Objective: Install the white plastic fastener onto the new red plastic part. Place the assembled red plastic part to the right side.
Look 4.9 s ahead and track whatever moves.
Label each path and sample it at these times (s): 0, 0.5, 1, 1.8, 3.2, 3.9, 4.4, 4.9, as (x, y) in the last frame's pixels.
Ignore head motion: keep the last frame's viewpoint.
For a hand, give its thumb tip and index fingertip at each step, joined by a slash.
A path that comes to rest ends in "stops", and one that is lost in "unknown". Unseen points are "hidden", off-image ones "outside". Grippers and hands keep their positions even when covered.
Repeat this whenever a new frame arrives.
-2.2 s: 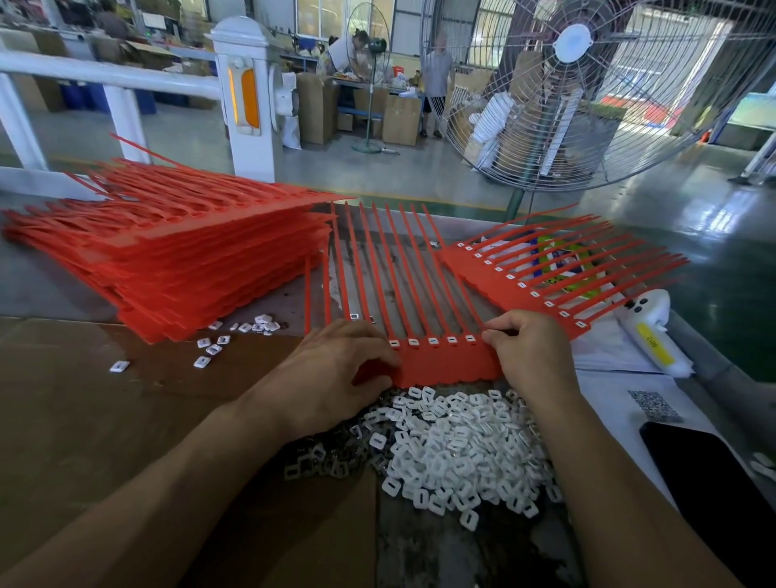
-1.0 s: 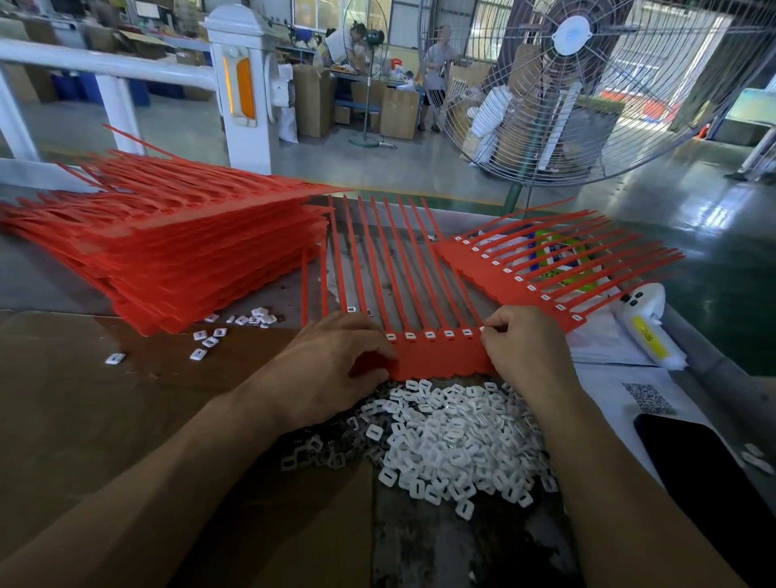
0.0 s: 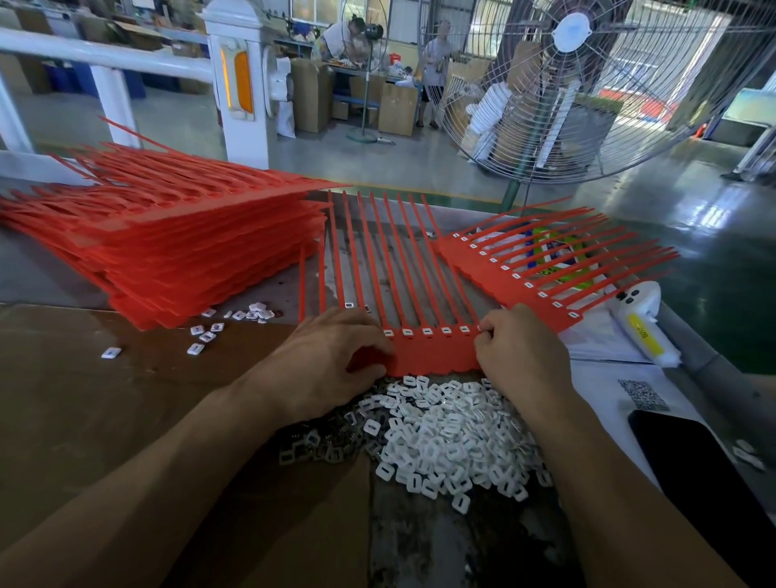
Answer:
red plastic seal strip: (400, 324) (400, 324) (396, 324) (413, 321) (492, 253) (534, 258) stops
red plastic seal strip: (200, 187) (200, 187) (200, 187) (200, 187) (200, 187) (200, 187) (200, 187) (221, 183)
left hand: (387, 368)/(400, 344) (376, 342)/(384, 332) (329, 320)/(304, 310) (336, 313)/(338, 289) (357, 313)/(378, 273) (354, 299)/(361, 276) (206, 186)/(260, 209) (251, 214)/(263, 212)
right hand: (488, 324)/(482, 329) (488, 327)/(481, 325) (484, 327)/(486, 344) (496, 311)/(487, 323) (557, 299)/(548, 293) (549, 290)/(515, 305) (478, 297)/(461, 309) (468, 301)/(455, 313)

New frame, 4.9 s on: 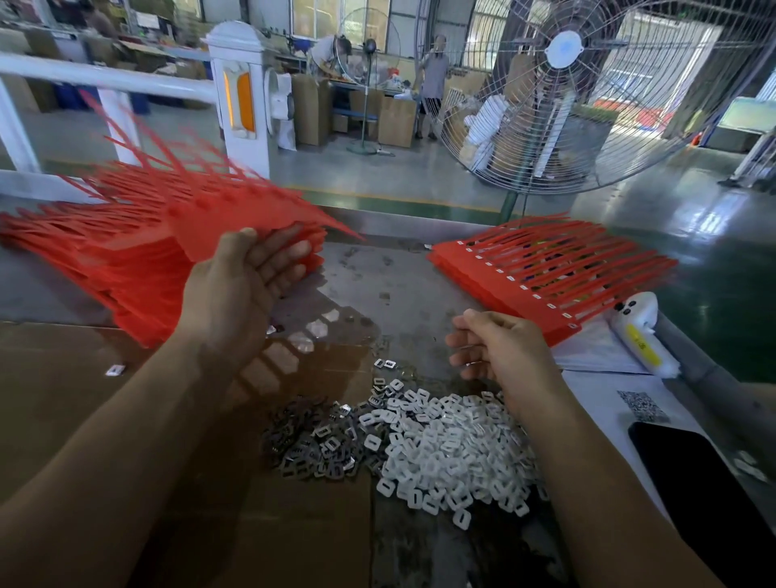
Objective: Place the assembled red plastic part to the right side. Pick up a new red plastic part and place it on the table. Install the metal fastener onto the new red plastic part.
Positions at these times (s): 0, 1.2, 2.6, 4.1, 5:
red plastic seal strip: (224, 204) (415, 240) (410, 320) (396, 332) (396, 332)
left hand: (254, 233)/(265, 231) (359, 293)/(381, 298) (329, 319)/(315, 340) (335, 358)/(323, 329) (361, 344)/(372, 335)
right hand: (466, 314)/(454, 326) (501, 289)/(501, 302) (493, 332)/(492, 340) (338, 417)/(335, 407) (375, 331)/(365, 349)

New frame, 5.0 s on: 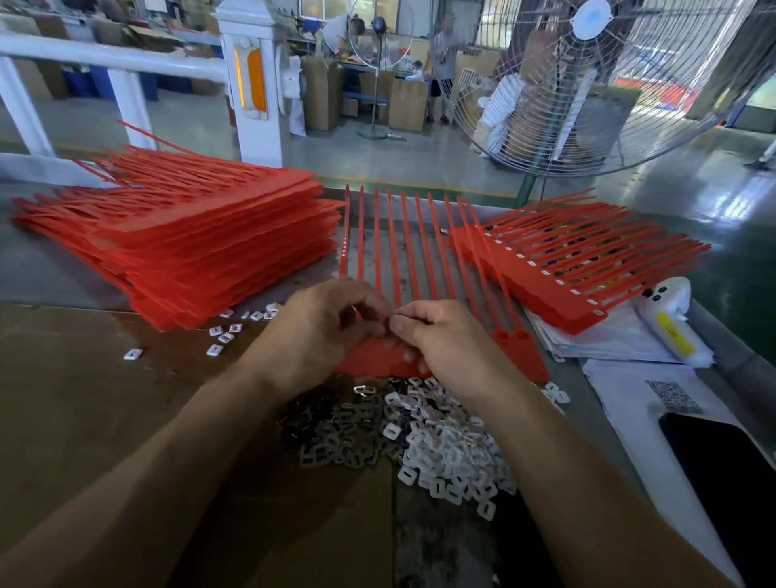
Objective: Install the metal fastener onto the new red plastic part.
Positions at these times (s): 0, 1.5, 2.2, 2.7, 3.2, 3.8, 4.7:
small metal fastener: (387, 323) (335, 322) (334, 326) hidden hidden hidden hidden
small metal fastener: hidden hidden hidden hidden (331, 386) (363, 329) (385, 315)
left hand: (379, 330)/(391, 320) (332, 320)/(336, 316) (332, 326)/(342, 317) (313, 306)/(329, 301) (327, 300)/(337, 298) (345, 311)/(356, 307) (385, 324)/(388, 313)
right hand: (393, 316)/(384, 335) (407, 313)/(403, 332) (402, 318)/(401, 334) (387, 339)/(385, 343) (332, 385)/(326, 373) (366, 334)/(362, 330) (393, 311)/(386, 318)

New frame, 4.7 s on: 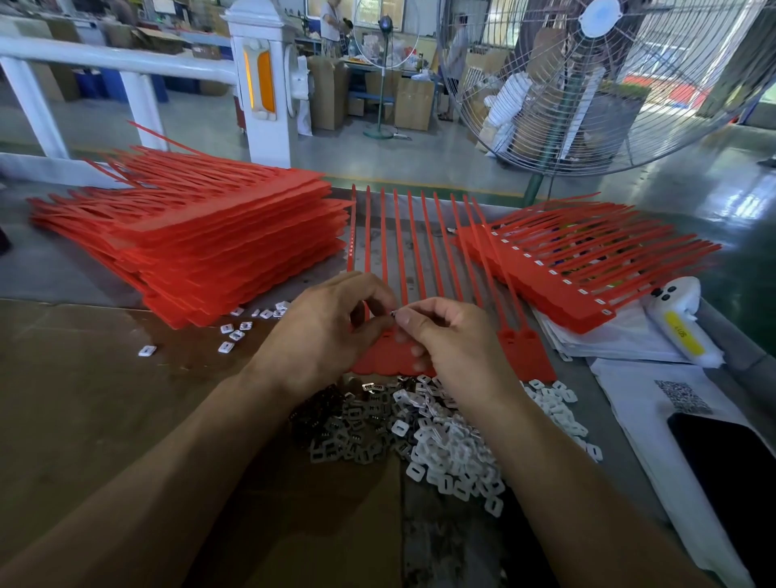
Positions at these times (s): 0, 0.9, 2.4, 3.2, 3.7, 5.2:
small metal fastener: (393, 314) (368, 326) hidden hidden hidden hidden
small metal fastener: hidden hidden (368, 388) (384, 334) (402, 325) (388, 328)
left hand: (392, 323)/(396, 312) (367, 320)/(368, 316) (337, 317)/(375, 318) (340, 312)/(370, 312) (397, 336)/(405, 325) (388, 322)/(389, 315)
right hand: (401, 310)/(394, 316) (410, 311)/(401, 321) (367, 392)/(369, 382) (390, 334)/(379, 334) (408, 319)/(393, 310) (422, 307)/(410, 317)

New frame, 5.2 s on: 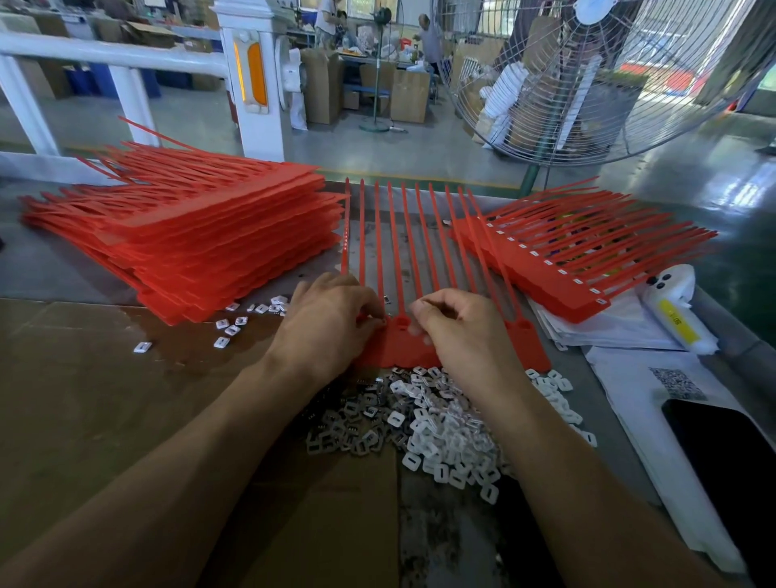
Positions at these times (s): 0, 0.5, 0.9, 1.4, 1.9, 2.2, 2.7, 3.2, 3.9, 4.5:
small metal fastener: hidden hidden hidden hidden (359, 372) (402, 312) (401, 308) (405, 302) (397, 300) (399, 320)
left hand: (384, 314)/(385, 308) (382, 314)/(387, 308) (352, 311)/(390, 312) (344, 317)/(384, 314) (342, 314)/(379, 314) (376, 307)/(387, 297) (394, 314)/(395, 312) (401, 316)/(402, 306) (395, 305)/(399, 298) (362, 315)/(361, 304)
right hand: (417, 298)/(406, 308) (416, 300)/(406, 311) (412, 302)/(403, 317) (369, 380)/(374, 371) (363, 368)/(360, 371) (407, 305)/(397, 317) (408, 300)/(394, 315) (412, 291)/(399, 309) (400, 304)/(398, 296) (401, 315)/(401, 309)

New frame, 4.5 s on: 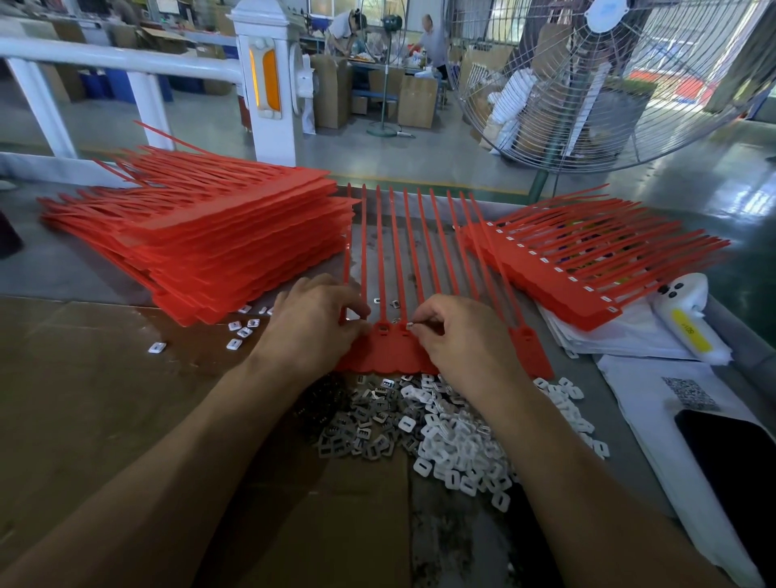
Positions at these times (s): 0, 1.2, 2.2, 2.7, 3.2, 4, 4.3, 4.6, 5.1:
small metal fastener: hidden hidden (367, 384) (403, 332) (387, 355) (418, 322) (433, 322) (425, 326) (423, 325)
right hand: (411, 320)/(411, 314) (400, 341)/(391, 336) (371, 382)/(373, 388) (402, 330)/(402, 335) (387, 360)/(375, 343) (420, 322)/(412, 313) (438, 320)/(431, 311) (430, 324)/(419, 318) (430, 320)/(417, 315)

